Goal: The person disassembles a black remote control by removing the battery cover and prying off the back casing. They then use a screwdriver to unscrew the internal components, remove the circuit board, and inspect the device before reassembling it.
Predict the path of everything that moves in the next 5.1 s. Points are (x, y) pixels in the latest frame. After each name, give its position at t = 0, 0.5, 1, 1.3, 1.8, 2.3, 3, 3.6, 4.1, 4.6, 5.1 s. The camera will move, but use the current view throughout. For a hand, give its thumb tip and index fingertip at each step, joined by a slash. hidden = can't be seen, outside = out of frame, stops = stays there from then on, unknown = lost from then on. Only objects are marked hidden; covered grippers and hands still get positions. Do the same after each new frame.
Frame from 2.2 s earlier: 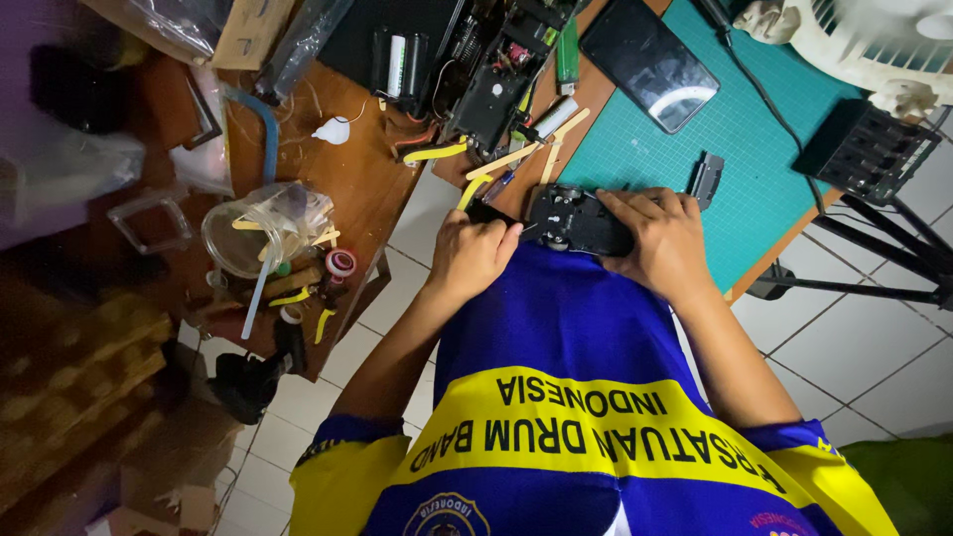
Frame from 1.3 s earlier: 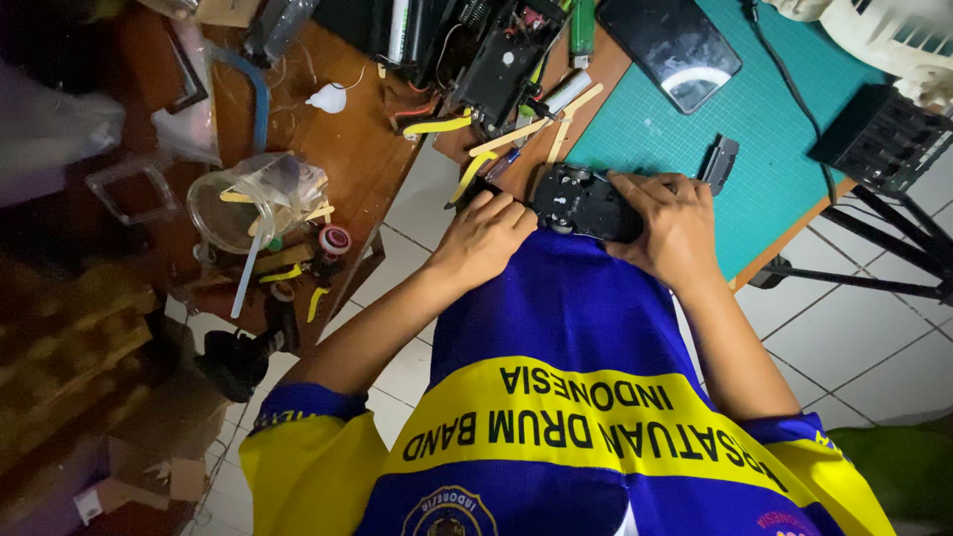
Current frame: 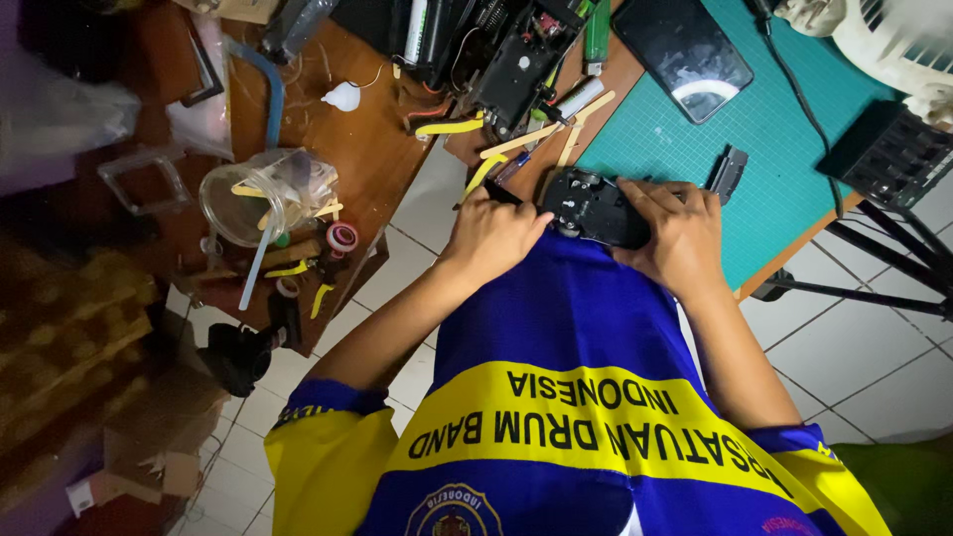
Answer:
black toy car: (609, 210) (607, 212) (608, 211) (608, 211) (607, 211) (608, 211) (608, 211) (605, 213) (609, 213) (621, 223) (653, 224)
curved black plastic cover: (548, 194) (548, 194) (548, 194) (548, 194) (548, 194) (548, 194) (546, 202) (544, 209) (540, 205) (597, 184) (662, 161)
left hand: (550, 218)/(523, 219) (544, 216)/(523, 209) (548, 220)/(526, 218) (545, 220)/(527, 212) (549, 221)/(516, 223) (542, 210)/(516, 227) (550, 235)/(567, 159) (548, 238)/(565, 166) (548, 238)/(560, 163) (657, 180)/(708, 92) (705, 142)/(734, 119)
right hand: (618, 257)/(621, 180) (620, 256)/(621, 182) (618, 255)/(621, 182) (620, 257)/(622, 183) (620, 254)/(622, 182) (621, 255)/(622, 182) (618, 255)/(621, 181) (618, 260)/(617, 183) (618, 255)/(621, 183) (612, 255)/(643, 186) (645, 262)/(673, 197)

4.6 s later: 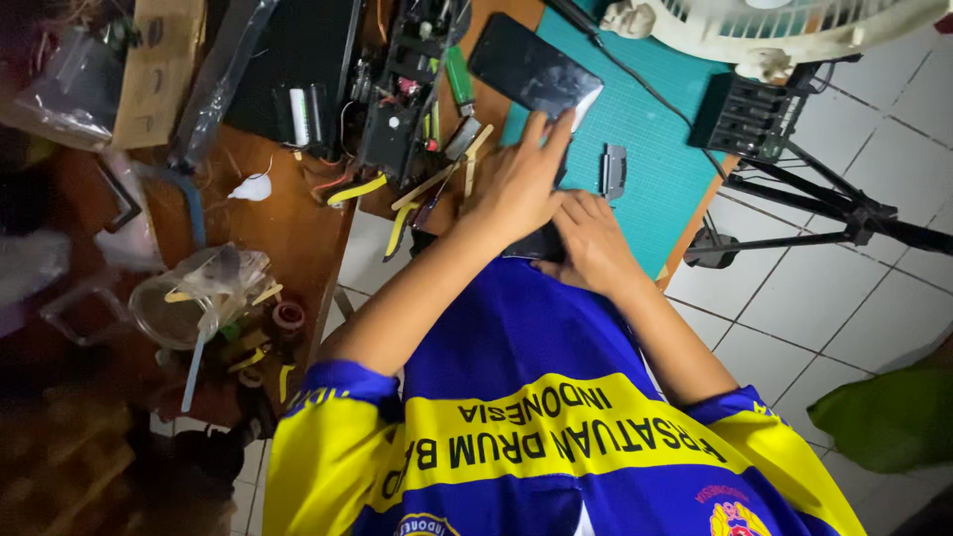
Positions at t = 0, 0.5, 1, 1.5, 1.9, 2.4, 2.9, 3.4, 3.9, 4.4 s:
black toy car: (536, 238) (561, 233) (569, 238) (523, 222) stops
curved black plastic cover: (502, 211) (549, 177) (605, 138) (587, 151) stops
left hand: (556, 193)/(568, 111) (600, 146)/(617, 121) (587, 182)/(592, 167) (460, 219)/(453, 208) (461, 213)/(457, 204) (462, 218)/(460, 202) (468, 223)/(462, 218) (472, 214)/(451, 212) stops
right hand: (538, 268)/(543, 201) (566, 268)/(568, 205) (568, 268)/(580, 206) (528, 264)/(519, 191) (531, 262)/(520, 197) stops

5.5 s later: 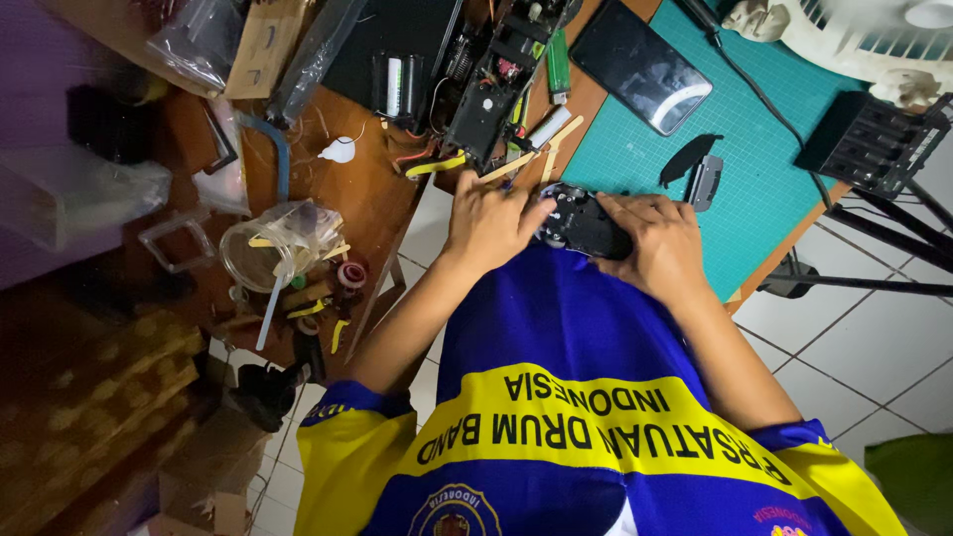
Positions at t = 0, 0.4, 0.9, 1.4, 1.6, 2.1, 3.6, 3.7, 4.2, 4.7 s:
left hand: (546, 202)/(522, 196) (541, 201)/(519, 194) (529, 211)/(506, 226) (530, 222)/(508, 236) (534, 229)/(515, 224) (523, 236)/(519, 236) (529, 227)/(509, 237) (533, 226)/(511, 232) (534, 224)/(515, 221) (535, 222)/(518, 221)

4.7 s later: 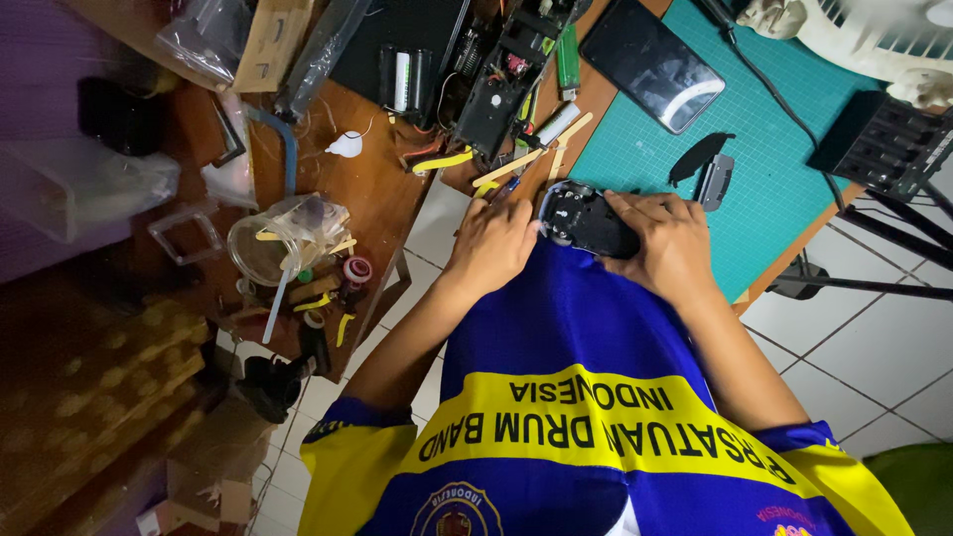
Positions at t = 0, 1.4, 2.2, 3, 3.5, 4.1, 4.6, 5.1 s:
black toy car: (606, 223) (608, 222) (614, 226) (620, 219) (647, 230) (649, 233) (644, 233) (641, 230)
left hand: (541, 218)/(523, 217) (538, 218)/(513, 236) (563, 223)/(541, 234) (631, 230)/(603, 224) (650, 228)/(639, 208) (635, 235)/(634, 228) (643, 229)/(628, 218) (648, 229)/(623, 212)
right hand: (607, 263)/(609, 197) (610, 263)/(612, 195) (637, 286)/(660, 195) (628, 271)/(657, 185) (632, 267)/(654, 195) stops

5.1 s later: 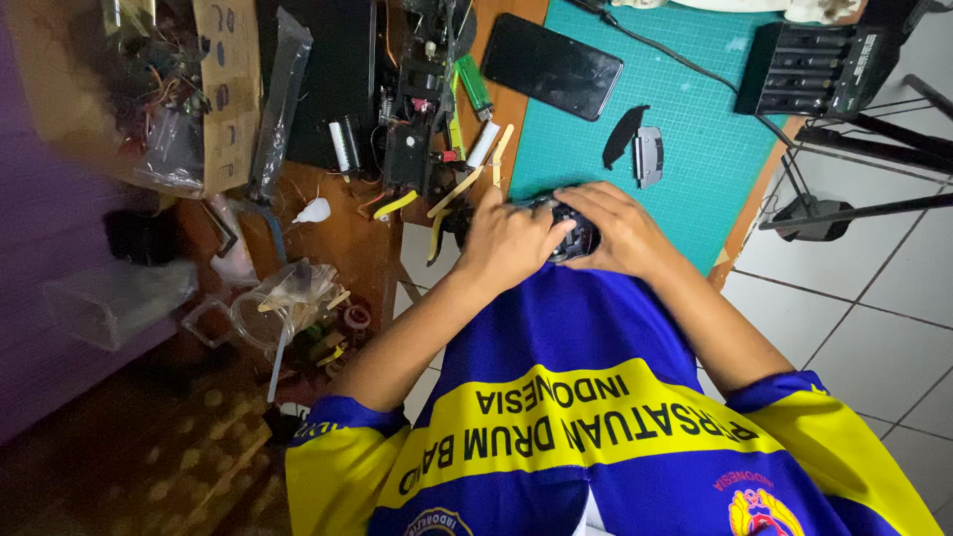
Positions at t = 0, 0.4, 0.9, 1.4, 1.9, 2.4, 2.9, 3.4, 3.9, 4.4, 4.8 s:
black toy car: (563, 228) (560, 227) (566, 232) (565, 230) (559, 228) (562, 232) (556, 230) (529, 227) stops
left hand: (567, 226)/(544, 215) (560, 228)/(538, 221) (560, 229)/(545, 212) (562, 224)/(540, 222) (568, 231)/(540, 220) (557, 230)/(539, 214) (552, 226)/(529, 232) (561, 257)/(532, 266) (564, 269)/(541, 267) (559, 274)/(542, 272) (561, 270)/(545, 257)

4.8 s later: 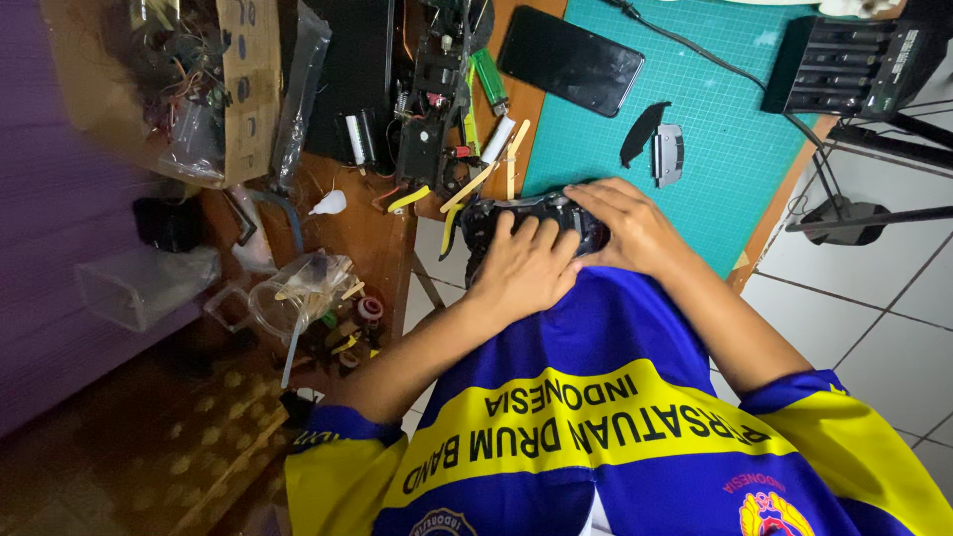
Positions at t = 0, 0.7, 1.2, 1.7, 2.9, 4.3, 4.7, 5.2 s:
black toy car: (538, 217) (540, 221) (536, 217) (541, 220) (539, 222) (556, 225) (562, 224) (565, 225)
left hand: (575, 264)/(559, 251) (583, 264)/(551, 258) (576, 264)/(561, 249) (584, 259)/(561, 253) (583, 259)/(555, 261) (539, 196)/(519, 203) (559, 163)/(546, 157) (531, 227)/(521, 198)
right hand: (577, 264)/(570, 191) (576, 260)/(569, 192) (578, 260)/(568, 192) (577, 261)/(569, 191) (578, 260)/(572, 191) (583, 267)/(562, 215) (583, 268)/(570, 212) (601, 270)/(590, 212)

